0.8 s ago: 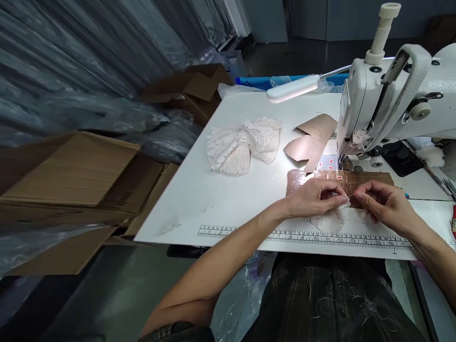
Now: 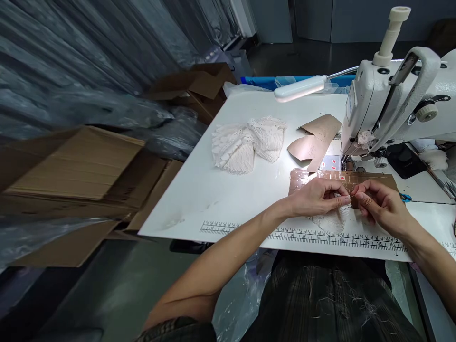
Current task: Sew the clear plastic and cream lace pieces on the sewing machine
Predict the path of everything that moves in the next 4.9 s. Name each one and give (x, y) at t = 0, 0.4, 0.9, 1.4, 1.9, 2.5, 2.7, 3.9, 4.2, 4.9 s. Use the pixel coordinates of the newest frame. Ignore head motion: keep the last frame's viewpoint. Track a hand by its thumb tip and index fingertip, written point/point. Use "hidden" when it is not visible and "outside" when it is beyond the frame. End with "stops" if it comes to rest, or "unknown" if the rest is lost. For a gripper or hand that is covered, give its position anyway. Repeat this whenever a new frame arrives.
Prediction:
small cream lace piece: (331, 216) (320, 203) (342, 211) (326, 204) (324, 205) (325, 199) (320, 195) (321, 198) stops
left hand: (353, 202)/(348, 205) (333, 191)/(329, 197) (344, 203)/(350, 192) (325, 188)/(325, 191) (325, 190)/(333, 187) (337, 187)/(336, 190) (331, 177)/(330, 173) (338, 188)/(335, 175) stops
right hand: (355, 193)/(356, 197) (355, 227)/(364, 238) (348, 198)/(344, 194) (328, 199)/(325, 179) (348, 240)/(362, 250) (345, 198)/(335, 180) (338, 191)/(331, 185) (341, 190)/(340, 192) stops

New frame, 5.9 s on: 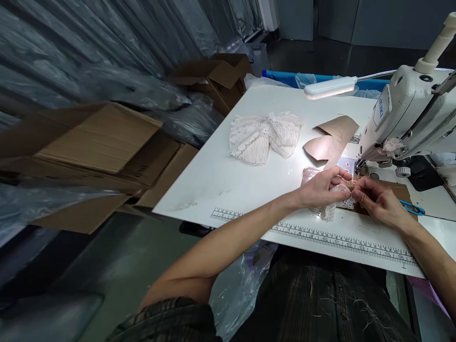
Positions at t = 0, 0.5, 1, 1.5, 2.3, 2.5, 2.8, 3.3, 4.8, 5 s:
small cream lace piece: (332, 201) (345, 219) (339, 208) (341, 206) (340, 208) (342, 208) (343, 208) (347, 195) (360, 241) (369, 252)
left hand: (354, 195)/(351, 181) (359, 213)/(359, 193) (354, 199)/(350, 182) (353, 197)/(351, 184) (354, 199)/(353, 185) (354, 200)/(354, 186) (356, 199)/(358, 185) (351, 185)/(347, 171) (404, 218)/(391, 228) (415, 259)/(385, 239)
right hand: (351, 191)/(357, 200) (359, 188)/(361, 191) (354, 199)/(347, 197) (359, 194)/(362, 200) (357, 192)/(360, 200) (354, 188)/(361, 196) (355, 187)/(361, 192) (357, 233)/(362, 240) (385, 229)/(381, 218) (400, 241)/(396, 245)

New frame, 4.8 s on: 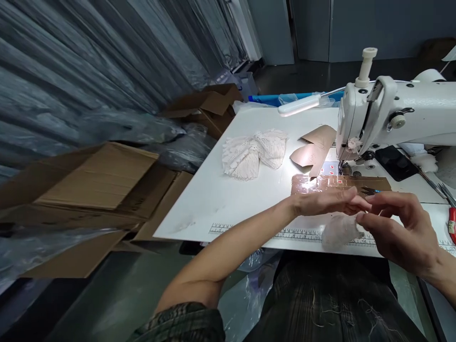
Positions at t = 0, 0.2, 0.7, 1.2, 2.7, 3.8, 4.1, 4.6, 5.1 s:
small cream lace piece: (341, 229) (345, 235) (327, 242) (314, 184) (329, 209) (335, 219) (337, 219) (338, 215) (334, 219)
left hand: (371, 201)/(368, 215) (374, 230)/(360, 223) (352, 226)/(345, 222) (319, 176)/(317, 179) (339, 200)/(333, 189) (335, 201)/(334, 204) (334, 201)/(335, 205) (337, 197)/(337, 194) (342, 204)/(333, 199)
right hand: (359, 214)/(356, 206) (371, 222)/(367, 225) (358, 222)/(358, 227) (337, 267)/(345, 275) (337, 188)/(338, 199) (341, 201)/(338, 204) (341, 197)/(342, 204) (353, 185)/(351, 197) (343, 205)/(342, 206)

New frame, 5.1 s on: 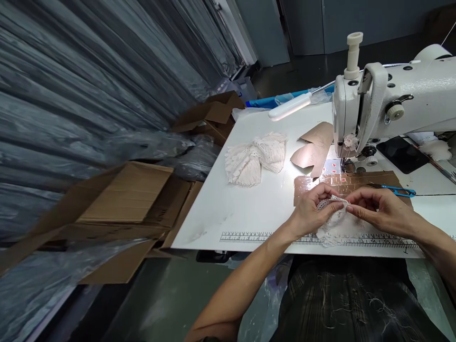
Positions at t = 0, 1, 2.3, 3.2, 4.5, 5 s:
small cream lace piece: (338, 220) (325, 198) (322, 231) (325, 215) (332, 203) (334, 208)
left hand: (345, 204)/(336, 199) (340, 214)/(343, 208) (325, 219)/(327, 225) (331, 216)/(333, 196) (332, 183)/(328, 179) (331, 178)/(328, 182)
right hand: (345, 207)/(346, 206) (351, 191)/(355, 197) (362, 209)/(364, 217) (352, 212)/(353, 205) (333, 193)/(340, 198) (329, 195)/(341, 200)

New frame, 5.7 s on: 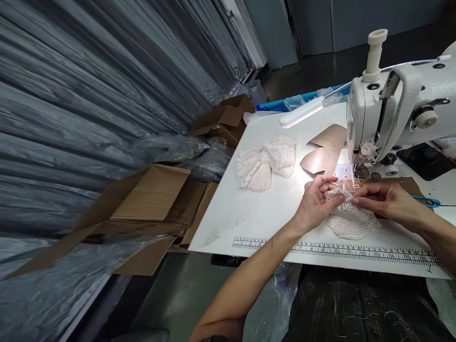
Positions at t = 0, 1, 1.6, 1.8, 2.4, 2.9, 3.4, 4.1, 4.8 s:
small cream lace piece: (348, 214) (326, 197) (357, 229) (349, 218) (347, 216) (351, 218) (349, 218) (354, 231) (350, 224)
left hand: (351, 198)/(338, 182) (327, 202)/(319, 186) (351, 199)/(348, 204) (341, 179)/(339, 188) (347, 187)/(336, 178) (352, 197)/(340, 179) (349, 196)/(339, 179) (361, 221)/(354, 198) (350, 200)/(346, 191)

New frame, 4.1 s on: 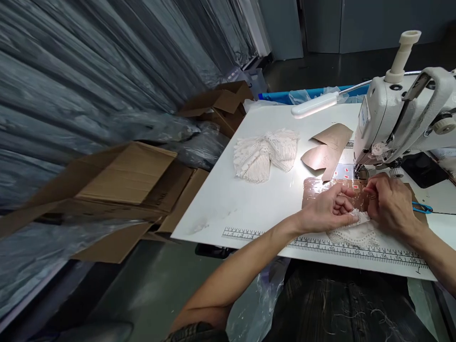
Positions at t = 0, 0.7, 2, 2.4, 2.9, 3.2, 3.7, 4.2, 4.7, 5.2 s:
small cream lace piece: (353, 229) (350, 222) (348, 218) (346, 218) (348, 218) (348, 216) (349, 224) (345, 227) (350, 222) (354, 225)
left hand: (362, 220)/(355, 197) (352, 198)/(347, 189) (350, 195)/(347, 188) (350, 192)/(349, 191) (349, 185)/(345, 191) (352, 186)/(343, 188) (363, 207)/(350, 191) (360, 213)/(349, 217) (361, 205)/(359, 194) (353, 190)/(340, 199)
right hand: (367, 188)/(364, 190) (350, 203)/(348, 197) (362, 180)/(359, 188) (345, 202)/(349, 202) (348, 199)/(356, 206) (352, 198)/(353, 194) (358, 194)/(356, 196) (364, 213)/(357, 219) (358, 220)/(354, 202) (349, 203)/(359, 218)

